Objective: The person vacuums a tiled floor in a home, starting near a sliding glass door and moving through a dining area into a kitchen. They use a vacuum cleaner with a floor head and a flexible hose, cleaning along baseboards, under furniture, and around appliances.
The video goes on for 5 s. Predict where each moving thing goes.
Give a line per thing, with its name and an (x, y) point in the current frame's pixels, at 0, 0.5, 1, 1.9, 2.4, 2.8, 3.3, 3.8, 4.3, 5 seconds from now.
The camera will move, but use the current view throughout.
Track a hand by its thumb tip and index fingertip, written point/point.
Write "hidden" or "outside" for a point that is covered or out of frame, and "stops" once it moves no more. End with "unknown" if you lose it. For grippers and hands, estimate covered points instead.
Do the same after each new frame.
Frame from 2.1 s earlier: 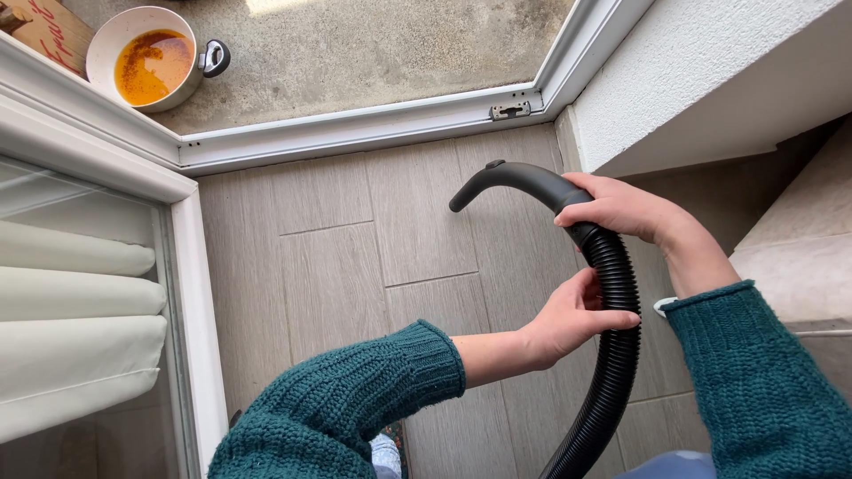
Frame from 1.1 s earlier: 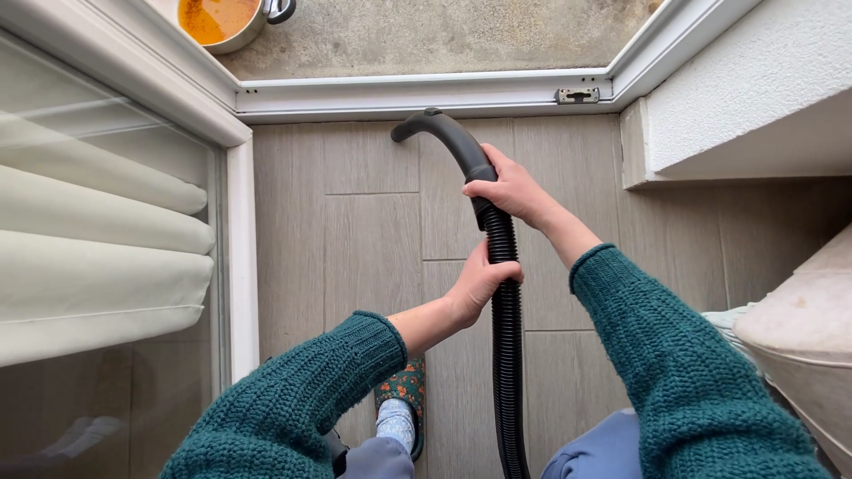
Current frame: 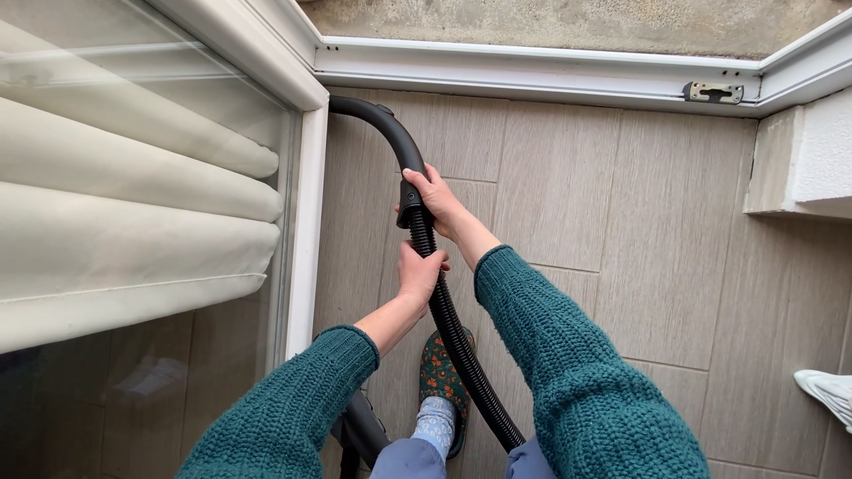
black vacuum hose with curved handle: (415, 206) (492, 211) (602, 214) (832, 259) outside outside outside (840, 426) outside outside
black vacuum wand with floor head: (359, 428) (359, 428) (359, 428) (359, 428) (359, 428) (359, 428) (359, 428) (359, 428) (359, 428) outside
left hand: (445, 257)/(428, 250) (546, 256)/(531, 259) (658, 288)/(639, 284) (723, 356)/(715, 334) (698, 334)/(694, 319) (666, 296)/(663, 287) (628, 269)/(622, 260) (493, 357)/(485, 345) outside/(360, 470) outside
right hand: (401, 170)/(409, 164) (462, 191)/(467, 166) (579, 204)/(604, 157) (809, 239)/outside (840, 256)/outside outside outside (820, 388)/outside outside/(664, 417) (437, 476)/(464, 404)

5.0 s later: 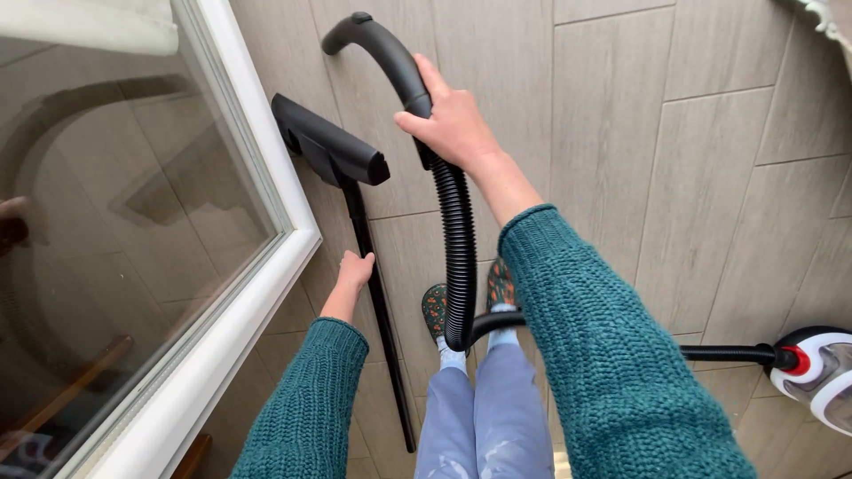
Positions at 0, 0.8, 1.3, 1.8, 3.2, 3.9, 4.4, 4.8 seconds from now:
black vacuum hose with curved handle: (434, 140) (483, 218) (531, 312) (498, 403) (396, 339) (454, 434) (447, 475) outside
black vacuum wand with floor head: (369, 266) (369, 268) (375, 310) (369, 397) (356, 400) (336, 457) outside outside
left hand: (370, 254)/(348, 255) (387, 297)/(365, 295) (392, 356)/(379, 350) outside/(363, 476) (358, 474)/outside outside outside outside
right hand: (402, 118)/(414, 57) (458, 200)/(472, 154) (515, 299)/(522, 270) (478, 396)/(495, 344) (370, 334)/(390, 288) (440, 426)/(464, 393) (429, 475)/(445, 437) outside

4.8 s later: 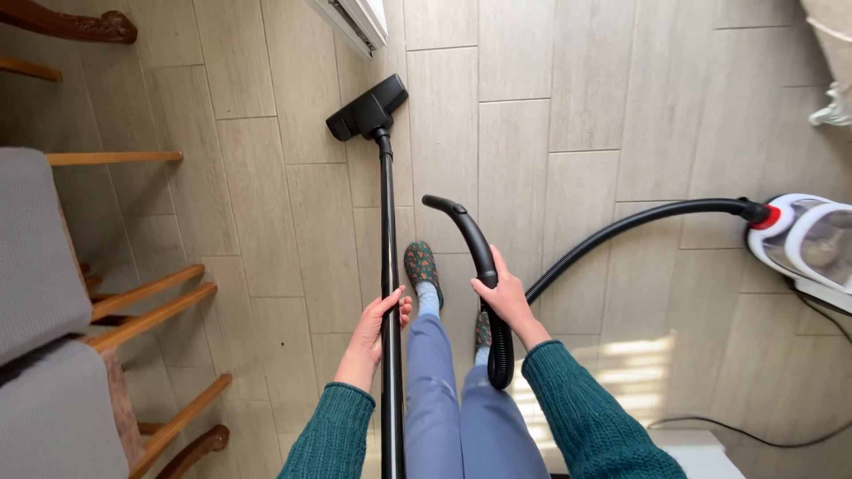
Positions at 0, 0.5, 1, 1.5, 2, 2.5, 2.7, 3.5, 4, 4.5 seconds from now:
black vacuum hose with curved handle: (491, 290) outside outside outside outside outside outside outside outside outside
black vacuum wand with floor head: (389, 253) (436, 355) (409, 454) outside outside outside outside outside outside outside
left hand: (400, 290)/(405, 289) (468, 405)/(470, 412) outside outside outside outside outside outside outside outside
right hand: (472, 282)/(490, 245) outside outside outside outside outside outside outside outside outside

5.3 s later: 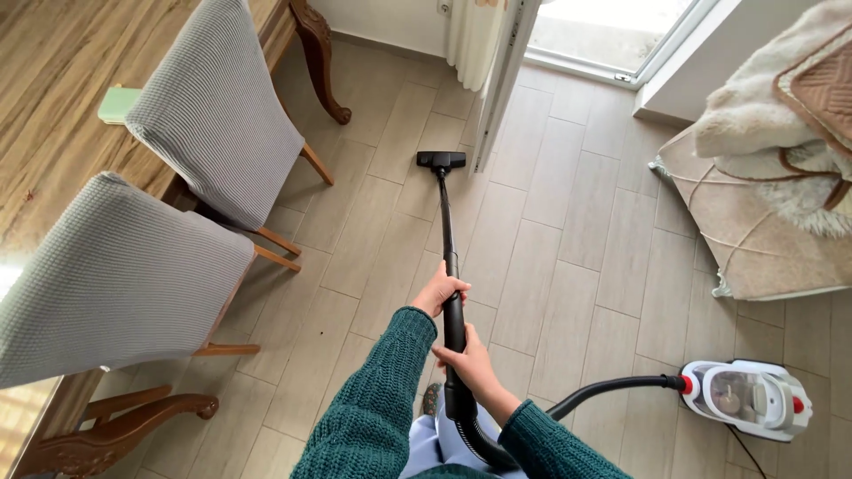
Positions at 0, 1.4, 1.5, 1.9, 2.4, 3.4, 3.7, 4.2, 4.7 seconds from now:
black vacuum hose with curved handle: (457, 359) (421, 135) (414, 125) (358, 89) (357, 108) (525, 247) (507, 227) (417, 159) (375, 105)
black vacuum wand with floor head: (446, 220) (438, 27) (436, 23) (410, 1) (398, 10) (431, 128) (424, 109) (395, 51) (382, 0)
white and red vacuum canister: (747, 398) (747, 398) (747, 398) (747, 398) (524, 137) (586, 322) stops
left hand: (466, 287)/(459, 269) (441, 92)/(431, 81) (436, 87)/(430, 77) (394, 55)/(398, 51) (388, 74)/(379, 72) (516, 197)/(489, 203) (498, 176)/(472, 174) (426, 108)/(408, 123) (401, 62)/(384, 67)
right hand: (434, 348)/(449, 332) (412, 127)/(417, 123) (404, 115)/(411, 112) (348, 64)/(355, 69) (337, 79)/(347, 76) (510, 255)/(513, 244) (483, 219)/(485, 211) (395, 129)/(402, 124) (360, 78)/(368, 81)

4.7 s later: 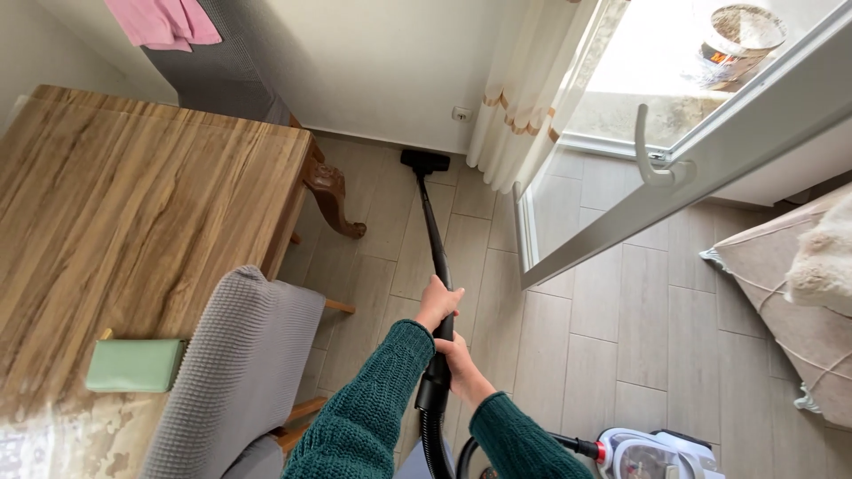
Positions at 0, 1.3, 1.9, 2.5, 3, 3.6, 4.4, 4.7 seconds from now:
black vacuum hose with curved handle: (438, 362) outside outside (466, 427) (421, 327) (447, 331) (485, 284) (543, 224)
black vacuum wand with floor head: (430, 220) (468, 454) outside (419, 275) (390, 190) (387, 192) (406, 167) (417, 147)
left hand: (460, 289)/(434, 281) outside outside (467, 357)/(444, 333) (432, 268)/(418, 260) (443, 273)/(434, 266) (469, 238)/(456, 234) (500, 185)/(484, 193)
right hand: (422, 347)/(429, 338) outside outside (449, 419)/(454, 407) (411, 317)/(417, 309) (432, 323)/(437, 315) (473, 283)/(476, 276) (533, 233)/(523, 229)

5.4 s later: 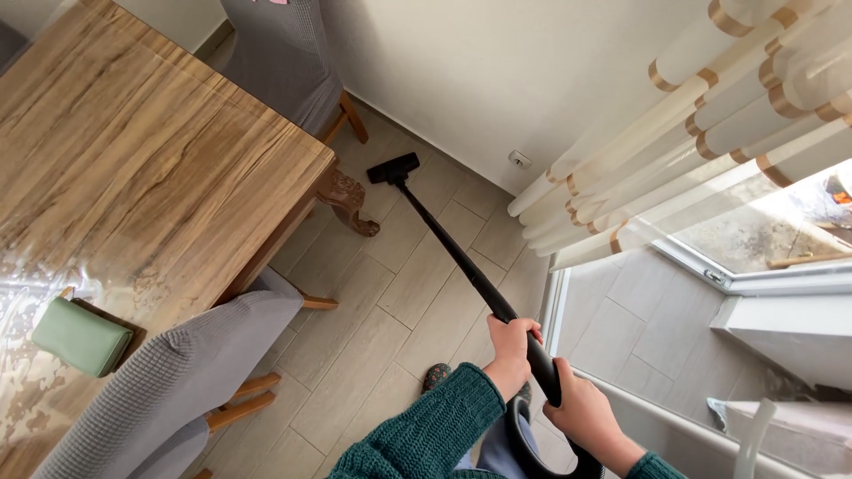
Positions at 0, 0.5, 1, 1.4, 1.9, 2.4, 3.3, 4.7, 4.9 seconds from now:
black vacuum hose with curved handle: (543, 373) (615, 346) (608, 296) (548, 248) (520, 202) (516, 172) (516, 179) (401, 188) (395, 188)
black vacuum wand with floor head: (437, 229) (480, 230) (475, 201) (437, 163) (403, 124) (394, 109) (386, 122) (343, 137) (341, 138)
left hand: (534, 329)/(513, 319) (595, 307)/(571, 303) (584, 263)/(564, 266) (527, 215)/(509, 219) (486, 164)/(470, 168) (492, 134)/(478, 142) (497, 150)/(488, 157) (404, 186)/(395, 187) (400, 189)/(391, 190)
right hand: (553, 407)/(555, 374) (633, 377)/(620, 346) (629, 322)/(614, 301) (554, 267)/(550, 246) (538, 226)/(527, 204) (523, 198)/(520, 180) (523, 204)/(521, 194) (394, 201)/(399, 197) (386, 199)/(392, 196)

